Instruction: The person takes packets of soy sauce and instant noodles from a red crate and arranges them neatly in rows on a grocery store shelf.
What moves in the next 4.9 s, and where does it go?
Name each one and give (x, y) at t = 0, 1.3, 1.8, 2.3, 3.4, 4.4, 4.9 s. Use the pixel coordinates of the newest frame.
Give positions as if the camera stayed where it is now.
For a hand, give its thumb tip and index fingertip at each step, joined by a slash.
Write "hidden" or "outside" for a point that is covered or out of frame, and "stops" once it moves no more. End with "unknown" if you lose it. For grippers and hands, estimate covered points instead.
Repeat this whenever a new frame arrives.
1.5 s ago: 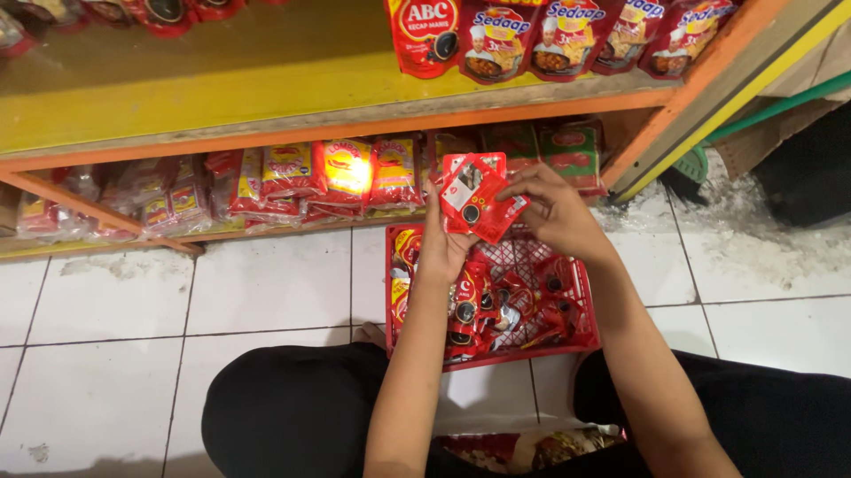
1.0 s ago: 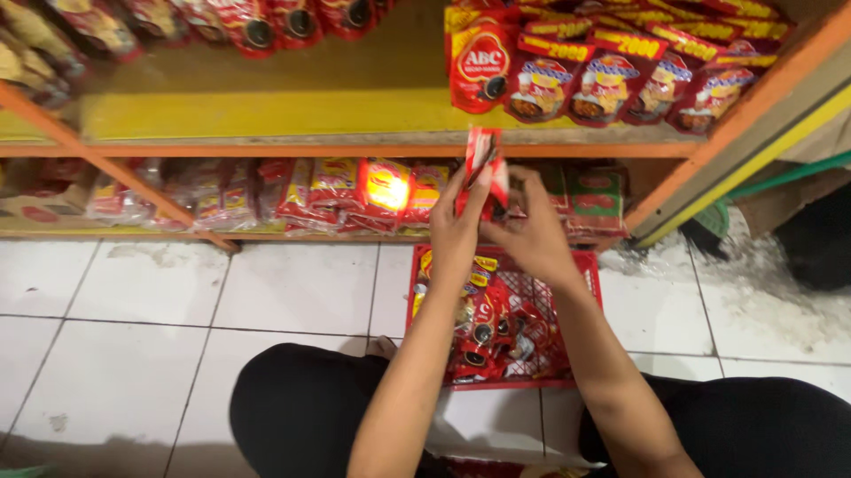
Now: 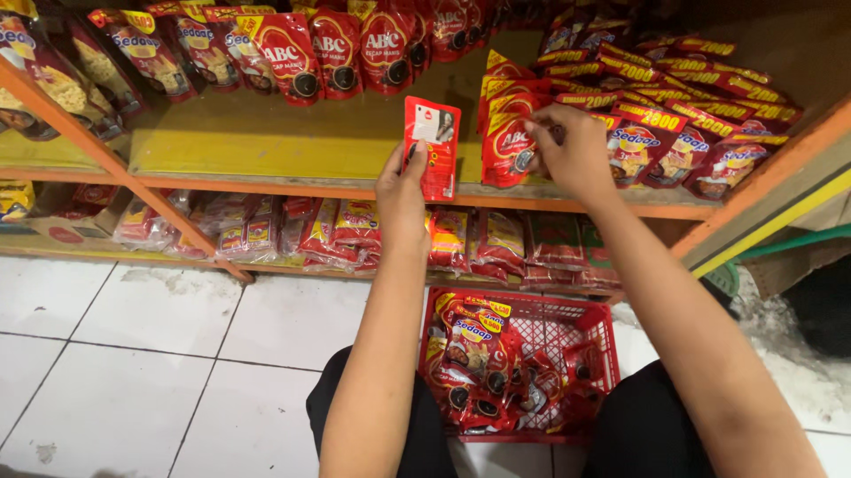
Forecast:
red ABC soy sauce pouch: (511, 149) (532, 149) stops
red ABC soy sauce pouch: (431, 147) (500, 163) (456, 132) (460, 124) hidden hidden hidden
left hand: (419, 144)/(426, 134) (474, 161)/(482, 142) (451, 145)/(445, 140) (444, 139)/(429, 129) (548, 333)/(548, 328) (554, 331)/(544, 309) (537, 310)/(516, 326)
right hand: (526, 127)/(531, 122) (507, 147)/(496, 135) (529, 138)/(518, 126) (549, 167)/(542, 145) (595, 371)/(596, 345) (578, 338)/(573, 329) (562, 346)/(564, 343)

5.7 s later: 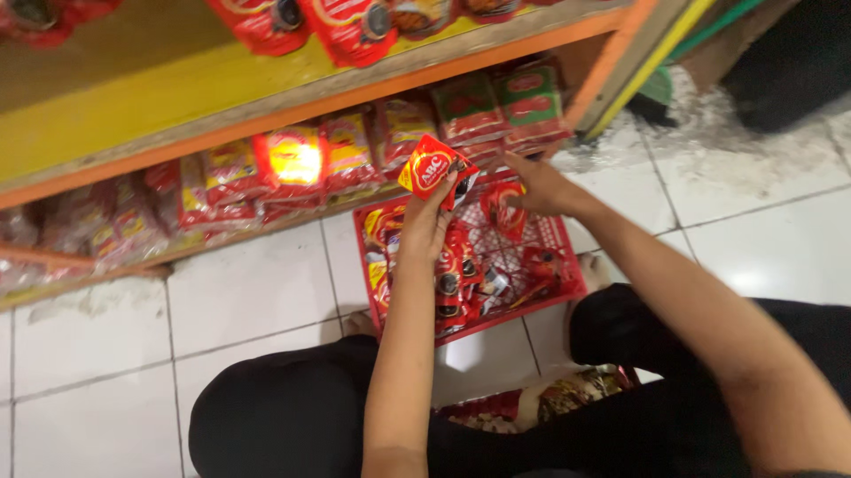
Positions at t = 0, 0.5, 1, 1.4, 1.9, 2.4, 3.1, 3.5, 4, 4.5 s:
red ABC soy sauce pouch: (437, 171) (698, 218) (805, 336) (818, 341) (764, 289) (631, 206) (137, 83) (118, 108) (174, 82) (206, 65)
red ABC soy sauce pouch: (504, 207) outside outside outside outside outside (296, 168) (109, 71) (70, 65) outside
left hand: (450, 179)/(441, 164) (707, 254)/(702, 222) (810, 386)/(811, 363) (805, 394)/(813, 371) (775, 321)/(771, 300) (661, 245)/(646, 213) (109, 85)/(146, 79) (95, 103)/(97, 93) (147, 72)/(150, 61) (195, 65)/(148, 51)
right hand: (507, 202)/(502, 177) (764, 280)/(778, 264) outside outside (820, 383)/(846, 362) (815, 312)/outside (347, 80)/(361, 70) (191, 30)/(170, 13) (195, 34)/outside (240, 109)/(201, 60)

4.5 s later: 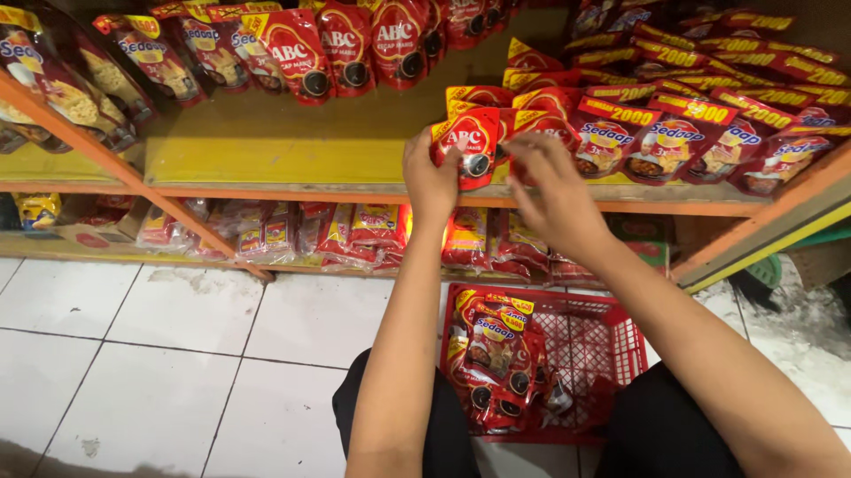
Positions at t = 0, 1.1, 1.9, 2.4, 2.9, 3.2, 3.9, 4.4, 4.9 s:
red ABC soy sauce pouch: (468, 146) (471, 121) (455, 126) (486, 120) (492, 122) stops
left hand: (462, 144)/(437, 127) (472, 157)/(444, 120) (431, 146)/(428, 124) (467, 146)/(451, 111) (476, 147)/(466, 117) (483, 147)/(470, 118) (491, 139)/(476, 105) (483, 127)/(469, 95) (479, 140)/(454, 106)
right hand: (510, 184)/(507, 150) (474, 188)/(489, 140) (461, 184)/(480, 139) (474, 199)/(487, 145) (480, 196)/(495, 145) (479, 193)/(496, 142) (478, 199)/(487, 152) (479, 201)/(481, 161) (475, 188)/(485, 148)

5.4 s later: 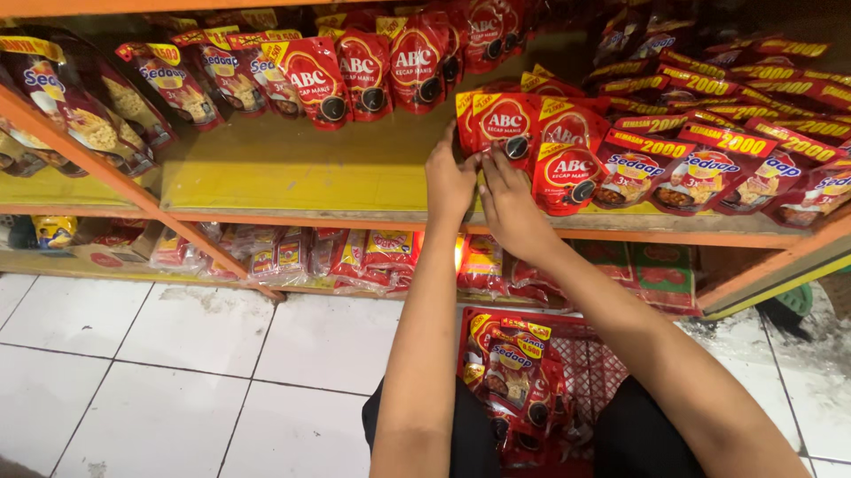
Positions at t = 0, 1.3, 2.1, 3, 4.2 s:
left hand: (478, 154)/(453, 118) (490, 157)/(473, 138) (600, 232)/(593, 199) (583, 357)/(581, 345) (615, 338)/(608, 310)
right hand: (483, 189)/(486, 156) (537, 220)/(540, 212) (584, 241)/(591, 223) (579, 410)/(574, 383) (620, 308)/(628, 317)

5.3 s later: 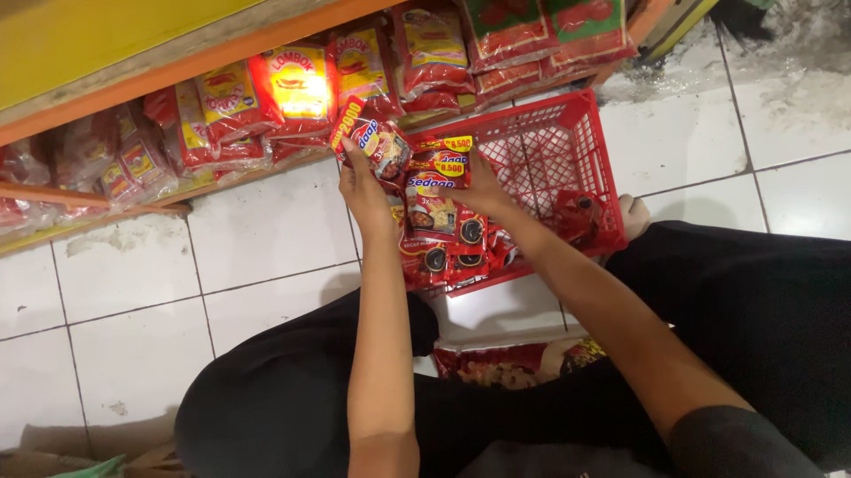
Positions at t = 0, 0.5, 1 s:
small dark red Sedaap pouch: (374, 139) (399, 149) (408, 168)
left hand: (345, 144)/(371, 138) (373, 151)/(399, 152) (391, 162)/(408, 171)
right hand: (438, 188)/(462, 147) (446, 172)/(444, 159) (479, 176)/(493, 170)

